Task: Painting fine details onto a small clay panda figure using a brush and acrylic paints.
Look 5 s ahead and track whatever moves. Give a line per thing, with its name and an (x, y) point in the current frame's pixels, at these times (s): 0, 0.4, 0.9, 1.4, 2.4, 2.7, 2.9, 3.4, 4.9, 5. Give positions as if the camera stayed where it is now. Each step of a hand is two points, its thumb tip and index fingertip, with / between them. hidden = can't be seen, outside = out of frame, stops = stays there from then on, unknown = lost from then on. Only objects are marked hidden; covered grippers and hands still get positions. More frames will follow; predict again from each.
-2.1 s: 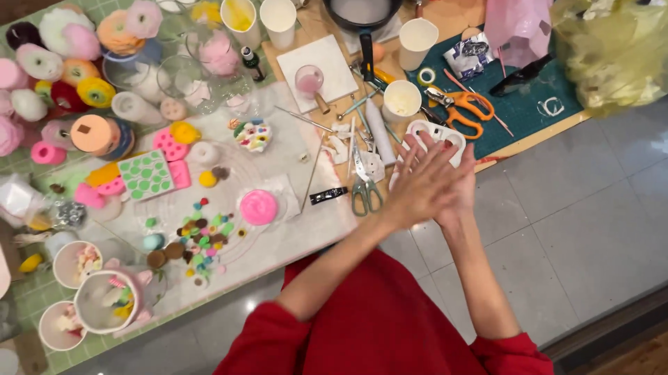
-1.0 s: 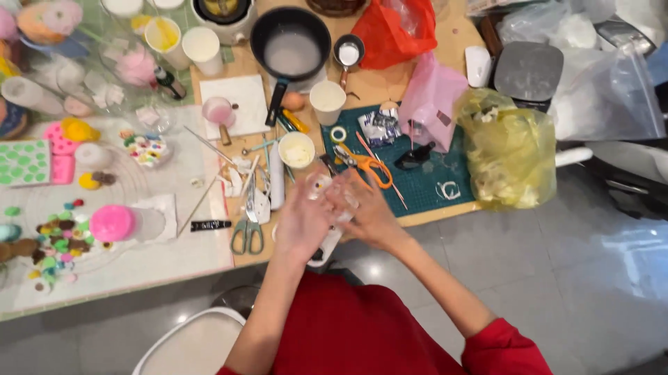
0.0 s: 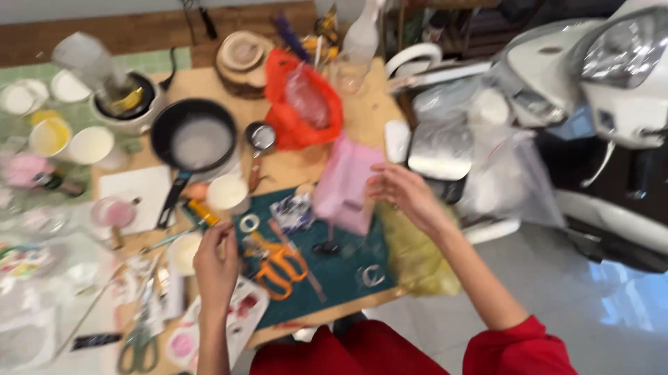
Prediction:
acrylic paints box: (438, 75) (438, 75) (438, 75) (438, 75) (438, 75) (451, 52) (448, 49) (443, 48) (436, 142) (437, 143)
clear plastic zip bag: (454, 102) (454, 102) (454, 102) (454, 102) (461, 76) stops
left hand: (233, 232)/(232, 221) (307, 198)/(304, 188) (333, 187)/(329, 178) (332, 189)/(328, 180) (368, 158)/(367, 149) (370, 158)/(368, 150) (370, 157)/(368, 148) (360, 165)/(358, 154) (406, 190)/(404, 192) (409, 184)/(404, 186)
right hand: (390, 172)/(373, 171) (437, 164)/(428, 151) (413, 97)/(422, 73) (436, 73)/(442, 64) (445, 74)/(448, 66) (448, 62)/(452, 55) (444, 61)/(446, 50) (438, 59)/(438, 50) (468, 191)/(450, 186) (457, 195)/(446, 190)

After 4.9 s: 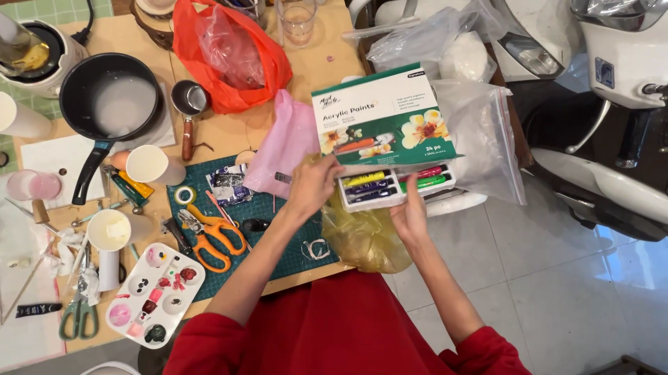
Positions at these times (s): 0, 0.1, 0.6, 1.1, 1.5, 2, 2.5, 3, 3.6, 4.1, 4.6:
acrylic paints box: (381, 118) (382, 119) (380, 122) (384, 102) (389, 103) (388, 98) (400, 90) (393, 118) (389, 127) (361, 129) (361, 129)
white tray of paint tubes: (397, 184) (394, 184) (386, 188) (398, 189) (403, 195) (400, 193) (398, 183) (410, 172) hidden hidden hidden
left hand: (339, 170)/(337, 171) (341, 163)/(335, 165) (362, 180)/(359, 172) (359, 141)/(360, 141) (371, 136)/(361, 139) (372, 135)/(363, 138) (375, 146)/(372, 145) (375, 177)/(376, 173) (351, 174)/(348, 162) outside outside
right hand: (413, 176)/(399, 169) (402, 180)/(395, 174) (391, 187)/(387, 180) (410, 212)/(406, 201) (415, 225)/(410, 216) (410, 223)/(406, 215) (402, 199)/(399, 188) (405, 168)/(403, 162) (437, 170)/(431, 165) (190, 228)/(184, 216) (148, 189)/(152, 178)

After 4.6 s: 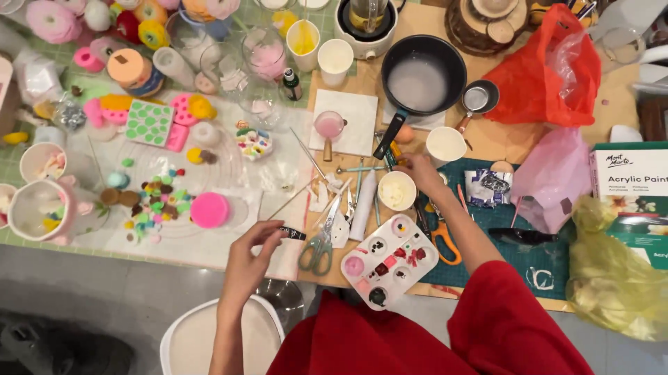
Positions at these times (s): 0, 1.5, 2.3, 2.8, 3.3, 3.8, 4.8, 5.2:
dark green paint tube: (390, 158) (309, 247) (266, 309) (268, 297) (275, 277) (285, 275) (339, 264) (366, 266)
left hand: (282, 236)/(283, 224) (309, 252)/(311, 240) (281, 307)/(277, 290) (282, 302)/(283, 278) (282, 277)/(283, 262) (289, 274)/(291, 260) (345, 261)/(349, 254) (368, 257)/(370, 255)
right hand: (395, 168)/(397, 159) (332, 252)/(337, 253) (290, 303)/(296, 300) (286, 297)/(289, 287) (290, 283)/(291, 275) (299, 277)/(300, 272) (312, 265)/(318, 261) (314, 265)/(320, 260)

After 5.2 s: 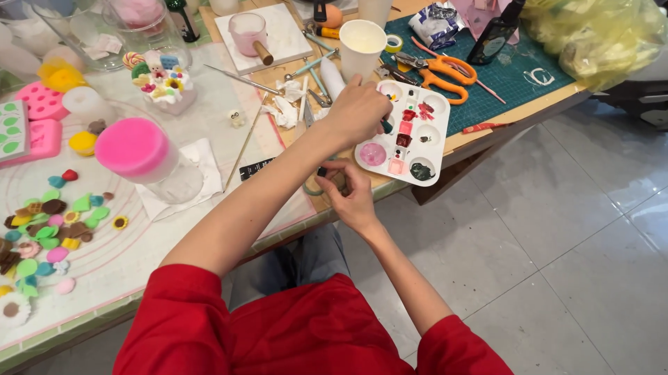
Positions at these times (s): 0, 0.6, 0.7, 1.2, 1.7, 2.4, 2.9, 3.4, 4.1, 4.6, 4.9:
dark green paint tube: (385, 125) (394, 141) (394, 141) (391, 143) (390, 153) (390, 154) (389, 155) (387, 147) hidden hidden hidden
left hand: (376, 131)/(378, 123) (385, 144)/(382, 135) (384, 143)/(381, 136) (380, 144)/(379, 138) (379, 151)/(380, 147) (378, 150)/(378, 150) (378, 151)/(378, 150) (374, 147)/(378, 144) (368, 133)/(364, 137) stops

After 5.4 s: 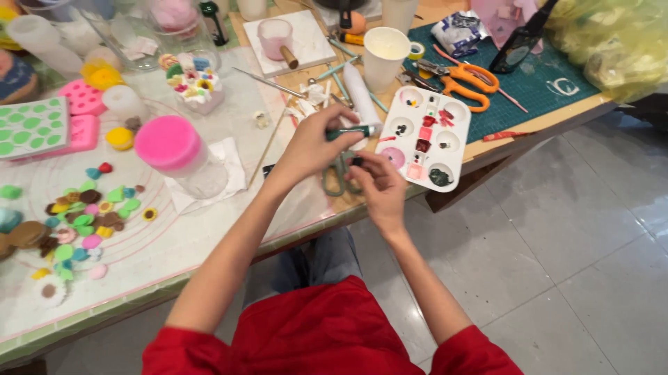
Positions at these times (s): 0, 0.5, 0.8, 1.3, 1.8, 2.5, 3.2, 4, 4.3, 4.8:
dark green paint tube: (350, 132) (291, 188) (280, 205) (283, 211) (279, 212) (305, 206) (311, 91) (288, 97) stops
left hand: (359, 141)/(355, 127) (302, 190)/(294, 180) (291, 209)/(283, 202) (294, 216)/(288, 207) (289, 213)/(289, 205) (312, 215)/(307, 201) (313, 98)/(308, 86) (265, 133)/(234, 96) (260, 131)/(239, 93) (261, 124)/(246, 90)
right hand: (354, 171)/(356, 155) (326, 191)/(324, 171) (312, 202)/(312, 194) (312, 201)/(328, 209) (306, 213)/(304, 193) (327, 200)/(333, 202) (349, 184)/(344, 175) (335, 175)/(338, 153) (322, 187)/(319, 169) (329, 193)/(324, 183)

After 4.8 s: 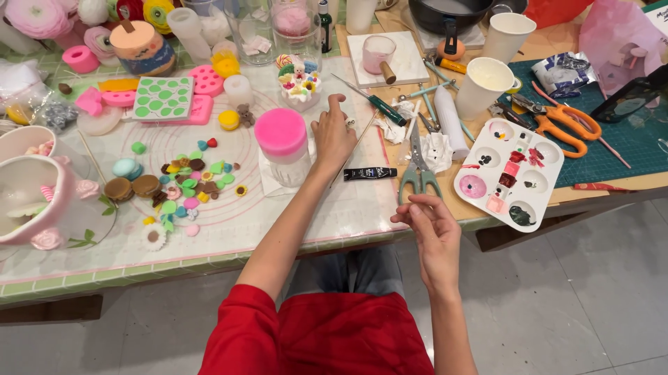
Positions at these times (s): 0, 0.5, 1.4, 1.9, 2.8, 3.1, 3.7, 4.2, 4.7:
small clay panda figure: (350, 121) (378, 133) (454, 240) (484, 257) (485, 258) (489, 256) (505, 251) (518, 252) (518, 252)
thin wooden-handled brush: (362, 133) (362, 133) (362, 133) (365, 148) (367, 165) (382, 157) (459, 145) (473, 149) (458, 146)
left hand: (348, 132)/(342, 99) (381, 143)/(364, 101) (437, 246)/(448, 186) (385, 153)/(384, 127) (366, 148)/(357, 150) (377, 147)/(370, 153) (441, 135)/(437, 131) (463, 151)/(461, 146) (451, 149)/(453, 148)
right hand: (414, 210)/(409, 199) (431, 201)/(420, 190) (447, 238)/(427, 223) (481, 258)/(462, 240) (477, 259)/(462, 249) (481, 259)/(467, 246) (489, 257)/(472, 237) (498, 259)/(482, 240) (498, 259)/(482, 242)

